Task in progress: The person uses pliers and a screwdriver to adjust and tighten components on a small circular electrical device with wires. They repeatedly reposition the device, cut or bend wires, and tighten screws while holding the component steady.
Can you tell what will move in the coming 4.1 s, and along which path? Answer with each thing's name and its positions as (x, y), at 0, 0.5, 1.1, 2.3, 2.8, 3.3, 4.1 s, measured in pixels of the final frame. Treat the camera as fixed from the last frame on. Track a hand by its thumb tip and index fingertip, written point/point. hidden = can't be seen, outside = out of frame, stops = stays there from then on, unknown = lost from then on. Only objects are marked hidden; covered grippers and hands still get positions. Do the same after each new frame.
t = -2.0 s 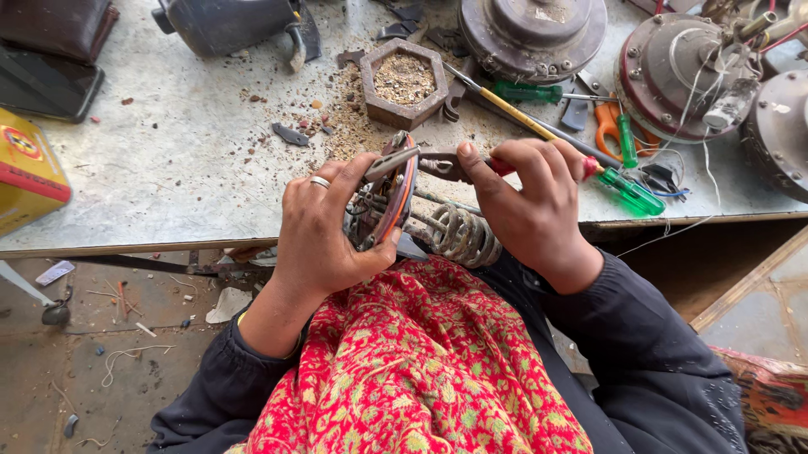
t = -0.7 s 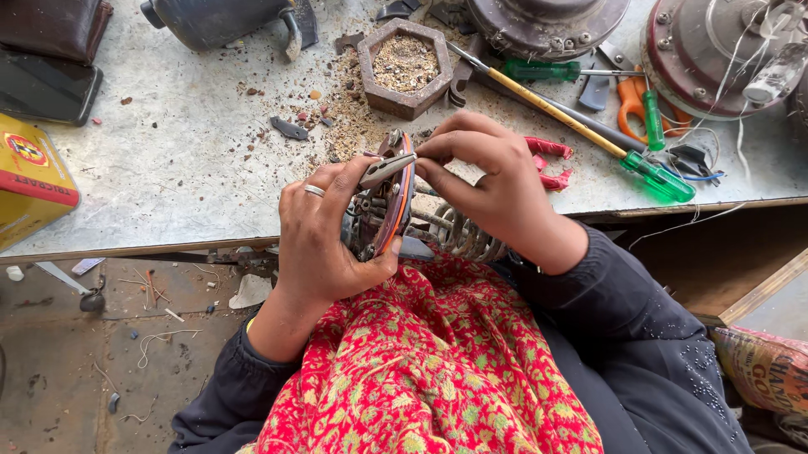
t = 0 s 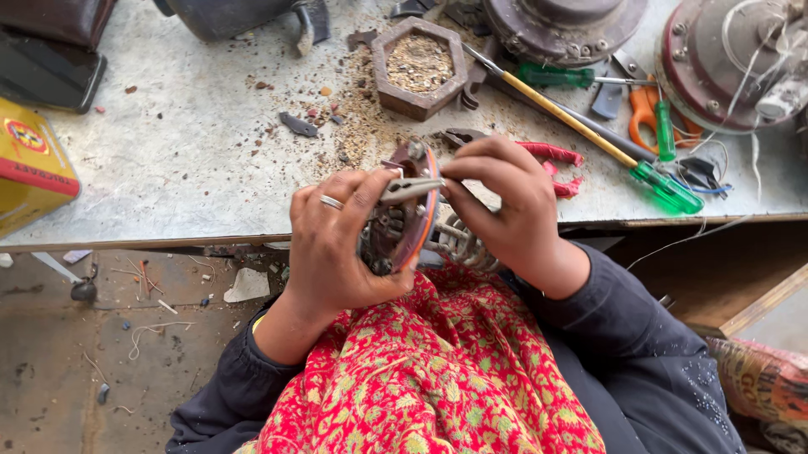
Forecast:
round maroon heating element with coil: (417, 214) (410, 214) (411, 216) (409, 225) (405, 230) (389, 228) (372, 232)
bare metal needle-nose pliers: (394, 192) (397, 216) (400, 218) (386, 228) (386, 224) (371, 211) (350, 211)
left hand: (411, 256)/(386, 171) (418, 274)/(391, 188) (419, 272)/(392, 189) (413, 266)/(392, 194) (404, 270)/(387, 197) (391, 255)/(363, 195) (387, 252)/(329, 201)
right hand: (445, 186)/(446, 167) (456, 206)/(455, 190) (454, 213)/(454, 195) (436, 231)/(449, 210) (435, 229)/(445, 214) (412, 203)/(418, 186) (394, 207)/(390, 187)

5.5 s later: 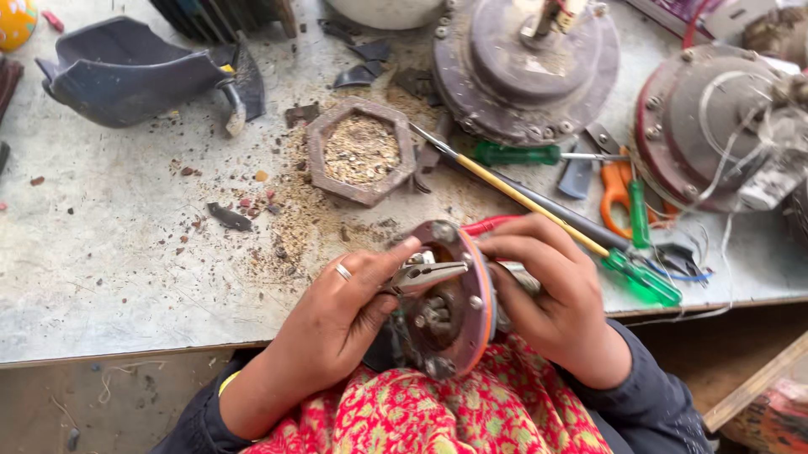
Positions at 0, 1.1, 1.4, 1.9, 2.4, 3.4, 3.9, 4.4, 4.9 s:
round maroon heating element with coil: (452, 300) (473, 277) (471, 271) (468, 286) (470, 293) (471, 308) (470, 310) (470, 311) (473, 318)
bare metal needle-nose pliers: (407, 279) (326, 222) stops
green-handled screwdriver with bare steel shaft: (550, 155) (473, 214) (344, 262) (337, 320) (331, 299) (331, 316) (333, 320) (336, 322) (318, 256)
left hand: (394, 300)/(409, 241) (428, 274)/(476, 221) (311, 299)/(320, 256) (304, 345)/(317, 306) (307, 324)/(315, 282) (305, 342)/(320, 300) (305, 352)/(326, 308) (302, 356)/(324, 316) (216, 279)/(328, 263)
right hand: (486, 269)/(477, 240) (500, 214)/(509, 163) (516, 327)/(512, 205) (517, 333)/(517, 260) (519, 343)/(517, 267) (527, 337)/(519, 285) (526, 341)/(516, 289) (527, 339)/(518, 290) (524, 335)/(512, 304)

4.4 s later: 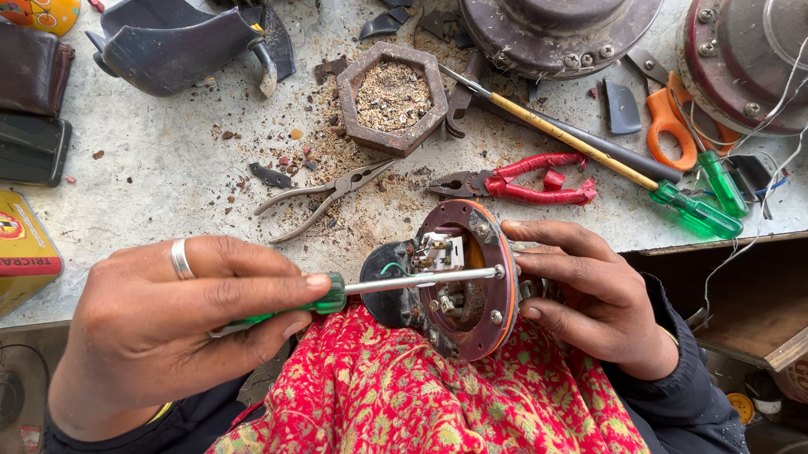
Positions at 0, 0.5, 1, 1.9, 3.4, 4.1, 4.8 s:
round maroon heating element with coil: (463, 280) (467, 288) (478, 280) (475, 271) (485, 249) (513, 247) (512, 249)
red-handled combination pliers: (508, 184) (508, 184) (508, 184) (508, 184) (571, 331) (588, 313) (588, 324)
green-handled screwdriver with bare steel shaft: (332, 293) (312, 229) (315, 310) (306, 320) (326, 299) (368, 272) (370, 263)
left hand: (293, 322)/(308, 283) (197, 247)/(309, 232) (199, 369)/(310, 315) (209, 398)/(304, 325) (229, 341)/(307, 314) (260, 285)/(342, 280) (289, 257)/(357, 271)
right hand: (529, 310)/(518, 260) (526, 305)/(512, 274) (521, 313)/(513, 281) (513, 303)/(519, 270) (584, 363)/(555, 328) (599, 334)/(543, 321) (609, 350)/(526, 341)

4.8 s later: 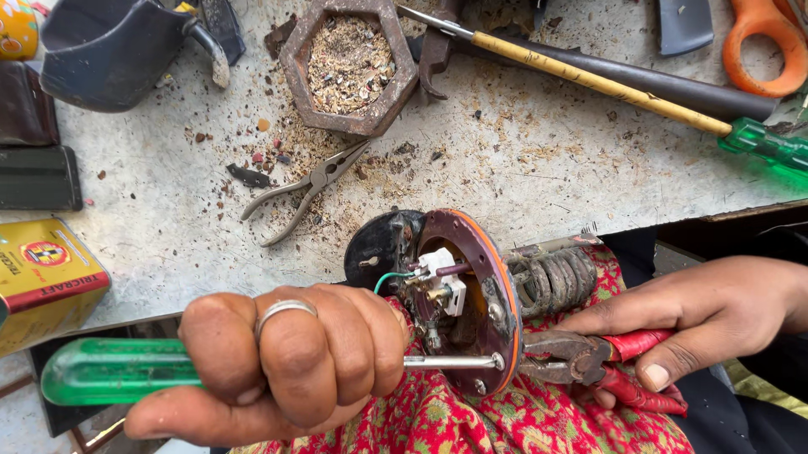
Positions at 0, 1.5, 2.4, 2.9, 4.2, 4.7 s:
round maroon heating element with coil: (470, 295) (449, 306) (432, 310) (417, 292) (459, 292) (466, 280)
red-handled combination pliers: (606, 363) (612, 339) (557, 293) (512, 246) (555, 311) (571, 308)
green-handled screwdriver with bare steel shaft: (259, 367) (243, 393) (243, 387) (199, 373) (274, 326) (285, 345)
left hand: (126, 417)/(241, 383) (130, 446)/(245, 404) (168, 409)/(248, 376) (96, 399)/(203, 331) (169, 367)/(277, 335) (161, 410)/(276, 364)
right hand: (648, 385)/(549, 351) (622, 365)/(554, 330) (607, 292)/(549, 236) (538, 239)/(497, 198) (577, 361)/(539, 279) (591, 347)/(556, 273)

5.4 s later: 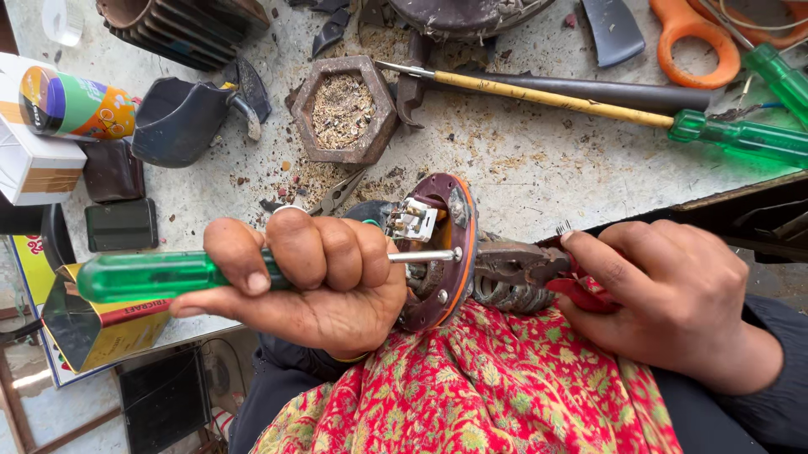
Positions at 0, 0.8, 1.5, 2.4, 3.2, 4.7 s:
round maroon heating element with coil: (439, 255) (449, 256) (442, 257) (443, 256) (439, 261) (465, 258)
red-handled combination pliers: (563, 272) (578, 292) (576, 291) (572, 299) (577, 280) (599, 329)
green-handled screwdriver with bare steel shaft: (263, 269) (274, 240) (269, 243) (265, 253) (258, 265) (297, 242)
left hand: (172, 304)/(266, 281) (190, 254)/(266, 256) (202, 259)/(280, 255) (199, 272)/(269, 257) (200, 286)/(267, 271) (221, 252)/(303, 258)
right hand: (565, 286)/(572, 241) (596, 354)/(571, 268) (594, 341)/(562, 260) (593, 384)/(560, 268) (572, 301)/(575, 250) (681, 360)/(559, 311)

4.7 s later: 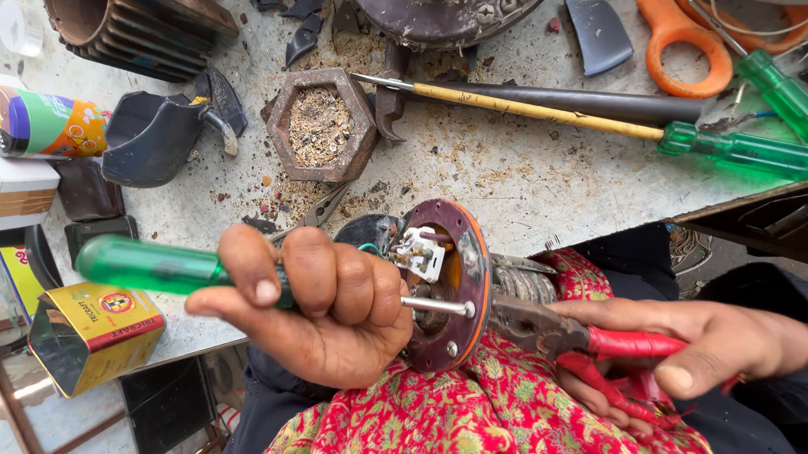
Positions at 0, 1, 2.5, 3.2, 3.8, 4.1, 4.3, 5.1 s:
round maroon heating element with coil: (444, 284) (442, 279) (451, 287) (462, 276) (462, 276) (457, 275) (462, 280) (453, 282)
red-handled combination pliers: (586, 346) (584, 356) (611, 282) (603, 332) (604, 318) (586, 325) stops
green-handled screwdriver with bare steel shaft: (268, 281) (253, 291) (264, 297) (279, 286) (280, 282) (268, 304) (276, 300) (275, 303)
left hand: (188, 298)/(275, 298) (176, 312)/(262, 307) (194, 317)/(282, 308) (198, 314)/(286, 304) (203, 305)/(282, 288) (204, 337)/(293, 309) (200, 333)/(290, 312) (206, 340)/(279, 312)
right hand: (666, 382)/(548, 324) (617, 407)/(557, 309) (648, 343)/(569, 264) (641, 348)/(578, 302) (646, 338)/(586, 293) (626, 344)/(565, 300) (621, 344)/(560, 305) (613, 338)/(558, 300)

